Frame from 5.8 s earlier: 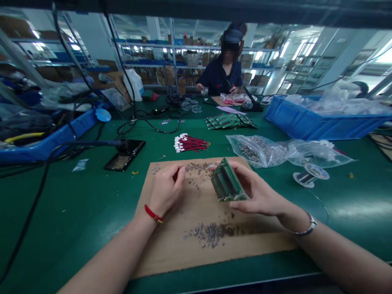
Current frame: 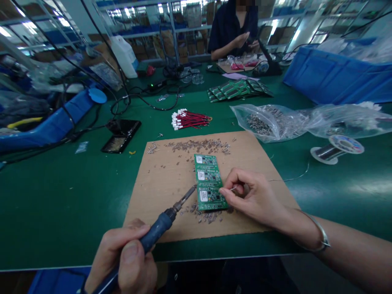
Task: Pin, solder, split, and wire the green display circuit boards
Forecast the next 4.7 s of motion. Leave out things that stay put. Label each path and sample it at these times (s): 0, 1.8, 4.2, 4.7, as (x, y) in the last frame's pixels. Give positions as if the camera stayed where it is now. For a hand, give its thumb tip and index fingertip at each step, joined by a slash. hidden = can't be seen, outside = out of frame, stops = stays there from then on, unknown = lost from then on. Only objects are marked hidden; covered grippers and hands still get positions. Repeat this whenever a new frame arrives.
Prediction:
thin solder wire: (236, 189) (225, 187) (217, 166) (217, 165)
right hand: (221, 190)/(229, 195) (215, 189)/(221, 191) (211, 168)/(214, 171) (211, 167)/(213, 169)

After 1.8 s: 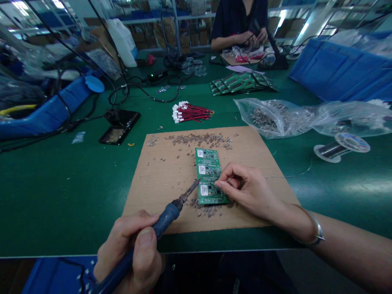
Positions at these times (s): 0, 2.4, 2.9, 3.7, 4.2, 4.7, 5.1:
blue soldering iron: hidden hidden hidden (88, 180) (24, 132) (85, 113) (93, 113)
thin solder wire: (227, 182) (220, 162) (219, 161) (236, 146) (228, 161) (224, 156) (223, 159)
right hand: (217, 183)/(222, 186) (213, 162)/(215, 166) (213, 161)/(214, 164) (235, 151)/(239, 160) (232, 163)/(231, 169) (227, 160)/(224, 162) (224, 161)/(220, 164)

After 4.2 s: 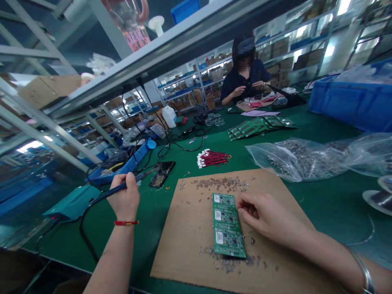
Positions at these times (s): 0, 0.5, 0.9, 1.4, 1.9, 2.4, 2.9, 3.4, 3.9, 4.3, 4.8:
green display circuit board: (229, 243) (229, 243) (229, 243) (219, 223) (189, 210) (198, 215) (172, 223) (213, 228) (187, 216) (192, 221) (192, 221)
green display circuit board: (226, 217) (226, 217) (226, 217) (218, 210) (207, 204) (217, 210) (186, 213) (236, 225) (229, 213) (216, 225) (215, 223)
green display circuit board: (224, 200) (224, 200) (224, 200) (221, 200) (227, 198) (237, 206) (238, 229) (243, 230) (248, 231) stops
blue soldering iron: (122, 186) (146, 168) (149, 167) (149, 167) (149, 167) (149, 167) (149, 167) (149, 167) (149, 167) (149, 167) (145, 169)
thin solder wire: (240, 208) (238, 205) (237, 209) (230, 223) hidden hidden hidden (296, 219) stops
left hand: (132, 173)/(133, 179) (151, 163)/(148, 164) (188, 203)/(188, 198) (214, 233)/(224, 228) (189, 209)/(185, 200) (200, 216)/(194, 211) (172, 222)/(173, 215) (211, 227)/(205, 226) (185, 215)/(185, 209) (176, 204)/(175, 200) (151, 167)/(151, 168)
right hand: (244, 211)/(242, 217) (240, 206)/(238, 209) (237, 208)/(235, 210) (235, 221)/(232, 220) (237, 203)/(236, 190) (238, 205)/(248, 208) (239, 227)/(245, 224) (230, 224)/(231, 215) (226, 208)/(223, 207) (210, 205)/(210, 201) (204, 163)/(206, 159)

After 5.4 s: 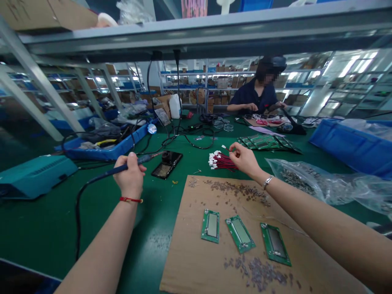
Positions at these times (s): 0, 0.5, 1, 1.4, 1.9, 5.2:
green display circuit board: (276, 243) (276, 243) (276, 243) (276, 243) (276, 243) (279, 268)
blue soldering iron: (132, 164) (135, 189) (131, 196) (210, 244) (269, 250) hidden
red and black lead with white connector: (230, 150) (252, 168) (315, 196) (313, 226) (313, 248) (319, 277)
left hand: (136, 154)/(140, 159) (152, 180)/(150, 177) (149, 190)/(148, 186) (222, 256)/(210, 231) (279, 253)/(284, 248) unknown
right hand: (230, 154)/(228, 153) (250, 163)/(249, 165) (318, 196)/(309, 196) (321, 228)/(315, 230) (320, 251)/(315, 251) (311, 283)/(310, 278)

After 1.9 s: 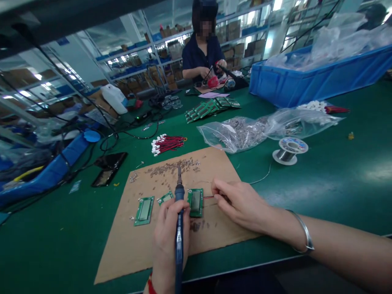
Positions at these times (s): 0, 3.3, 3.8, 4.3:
green display circuit board: (195, 203) (187, 224) stops
blue soldering iron: (179, 214) hidden hidden (162, 246)
red and black lead with white connector: (214, 196) (216, 216) (217, 216) (219, 219)
right hand: (218, 197)/(216, 197) (209, 224)/(211, 220) (210, 217)/(213, 220) (212, 219)/(215, 223)

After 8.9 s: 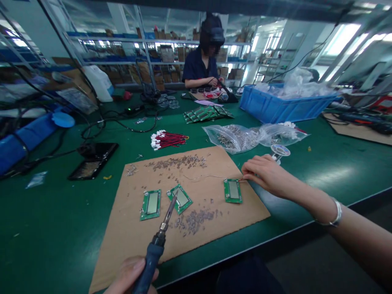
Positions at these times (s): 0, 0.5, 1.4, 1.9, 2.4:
green display circuit board: (181, 198) (181, 198) (181, 198) (193, 218) (190, 218)
green display circuit board: (233, 191) (238, 182) stops
blue soldering iron: hidden hidden (149, 236) (181, 233) (180, 236)
red and black lead with white connector: (245, 180) hidden hidden (250, 165) (250, 165)
red and black lead with white connector: hidden (169, 139) (192, 149) (232, 201) (212, 215)
right hand: (242, 175)/(246, 178) (172, 144)/(172, 142) (194, 148)/(198, 154) (243, 202)/(235, 204) (213, 215)/(212, 216)

